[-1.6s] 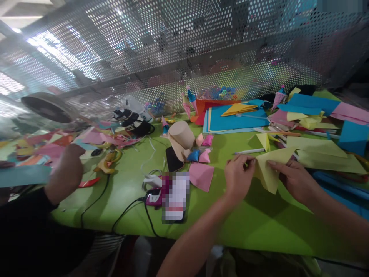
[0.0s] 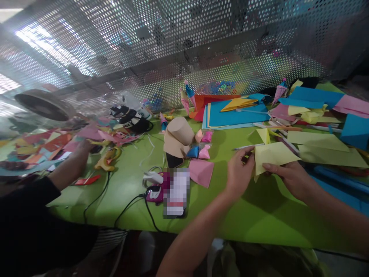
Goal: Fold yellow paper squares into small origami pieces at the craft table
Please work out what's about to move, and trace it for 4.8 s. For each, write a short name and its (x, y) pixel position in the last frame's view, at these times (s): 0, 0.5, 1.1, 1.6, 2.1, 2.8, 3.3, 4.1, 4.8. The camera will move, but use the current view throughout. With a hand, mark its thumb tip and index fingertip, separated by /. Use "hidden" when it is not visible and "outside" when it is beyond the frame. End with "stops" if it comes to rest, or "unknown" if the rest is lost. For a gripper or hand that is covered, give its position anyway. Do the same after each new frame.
left hand: (252, 156)/(256, 148) (256, 156)/(260, 151) (257, 156)/(261, 151) (253, 157)/(256, 149) (255, 159)/(258, 150) (252, 159)/(259, 153) (252, 155)/(256, 156) stops
right hand: (262, 164)/(262, 157) (264, 160)/(261, 154) (262, 164)/(260, 156) (254, 171)/(261, 172) (260, 165)/(259, 165) (262, 162)/(261, 157) (266, 158)/(262, 155) (268, 156)/(264, 154) (264, 160)/(260, 155)

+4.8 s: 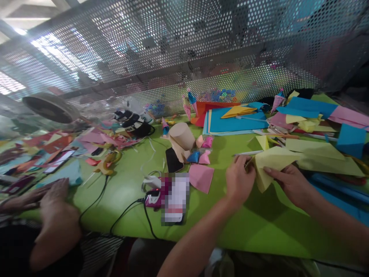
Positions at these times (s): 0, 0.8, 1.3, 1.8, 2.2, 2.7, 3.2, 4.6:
left hand: (248, 167)/(254, 163) (252, 164)/(260, 158) (251, 165)/(257, 163) (254, 164)/(258, 164) (254, 164)/(258, 166) (253, 163)/(257, 166) (254, 165)/(259, 157) (260, 169)/(258, 161)

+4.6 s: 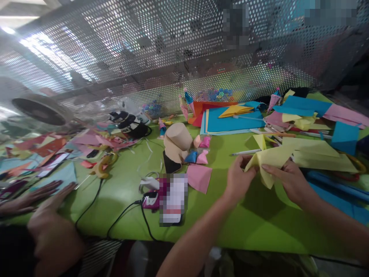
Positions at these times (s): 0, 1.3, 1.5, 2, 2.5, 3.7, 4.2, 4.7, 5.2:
folded yellow origami paper: (270, 161) (278, 159) (275, 160) (281, 157) (282, 155) (276, 150) (285, 154) stops
left hand: (258, 168)/(255, 160) (254, 164)/(262, 158) (251, 163)/(259, 156) (256, 167)/(261, 159) (256, 169)/(262, 163) (257, 168)/(262, 160) (256, 164)/(263, 159) (254, 168)/(261, 161) (255, 171)/(263, 162)
right hand: (261, 165)/(260, 161) (259, 164)/(259, 156) (258, 166)/(258, 156) (259, 164)/(262, 159) (258, 167)/(267, 170) (262, 163)/(262, 161) unknown

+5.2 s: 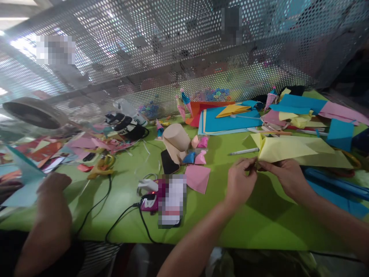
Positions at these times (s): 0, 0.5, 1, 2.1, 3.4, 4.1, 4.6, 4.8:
folded yellow origami paper: (283, 150) (285, 151) (286, 151) (287, 151) (272, 157) (273, 156) (273, 153) (274, 153)
left hand: (253, 170)/(261, 161) (254, 172)/(262, 160) (254, 171)/(262, 161) (260, 168)/(263, 160) (241, 160)/(250, 153) (243, 160)/(252, 155) stops
right hand: (258, 163)/(260, 158) (260, 162)/(261, 157) (260, 162)/(262, 159) (260, 160)/(262, 160) (278, 148)/(274, 148) (279, 149)/(280, 147) (274, 159)/(275, 151) (280, 150)/(277, 147)

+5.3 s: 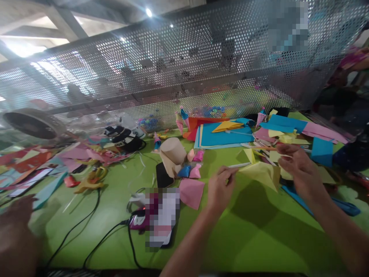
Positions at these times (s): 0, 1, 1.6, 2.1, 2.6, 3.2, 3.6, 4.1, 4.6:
folded yellow origami paper: (262, 173) (259, 176) (258, 178) (257, 180) (257, 186) (257, 188) (257, 189) (248, 163) (253, 164)
left hand: (232, 173)/(240, 170) (238, 178)/(246, 175) (243, 179)/(244, 174) (240, 178)/(243, 178) (247, 181)/(248, 184) (249, 182)/(249, 187) (247, 181)/(246, 189) (235, 167)/(233, 177) (241, 170)/(242, 176)
right hand: (276, 159)/(278, 150) (264, 170)/(265, 172) (263, 170)/(265, 171) (261, 173)/(263, 175) (254, 179)/(256, 178) (252, 179)/(255, 182) (255, 176)/(258, 180) (266, 163)/(265, 157) (244, 184)/(245, 183)

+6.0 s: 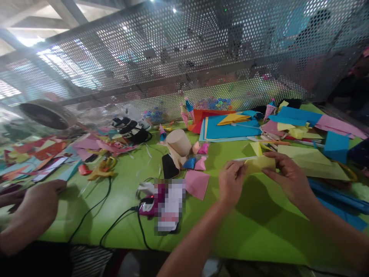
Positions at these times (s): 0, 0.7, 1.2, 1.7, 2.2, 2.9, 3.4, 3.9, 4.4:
folded yellow origami paper: (260, 164) (262, 167) (263, 165) (263, 164) (263, 161) (266, 161) (268, 164) (271, 168) (269, 167)
left hand: (245, 165)/(249, 166) (247, 166)/(252, 167) (248, 166)/(252, 166) (249, 167)/(253, 167) (249, 167)/(255, 164) (252, 169)/(259, 164) (254, 172)/(263, 166) (257, 173)/(264, 167) (257, 173)/(263, 165)
right hand: (263, 169)/(264, 155) (260, 170)/(260, 161) (264, 169)/(263, 156) (265, 169)/(263, 150) (262, 168)/(261, 150) (274, 159)/(270, 147) (267, 168)/(260, 160) (269, 165)/(265, 152) (264, 166)/(259, 163)

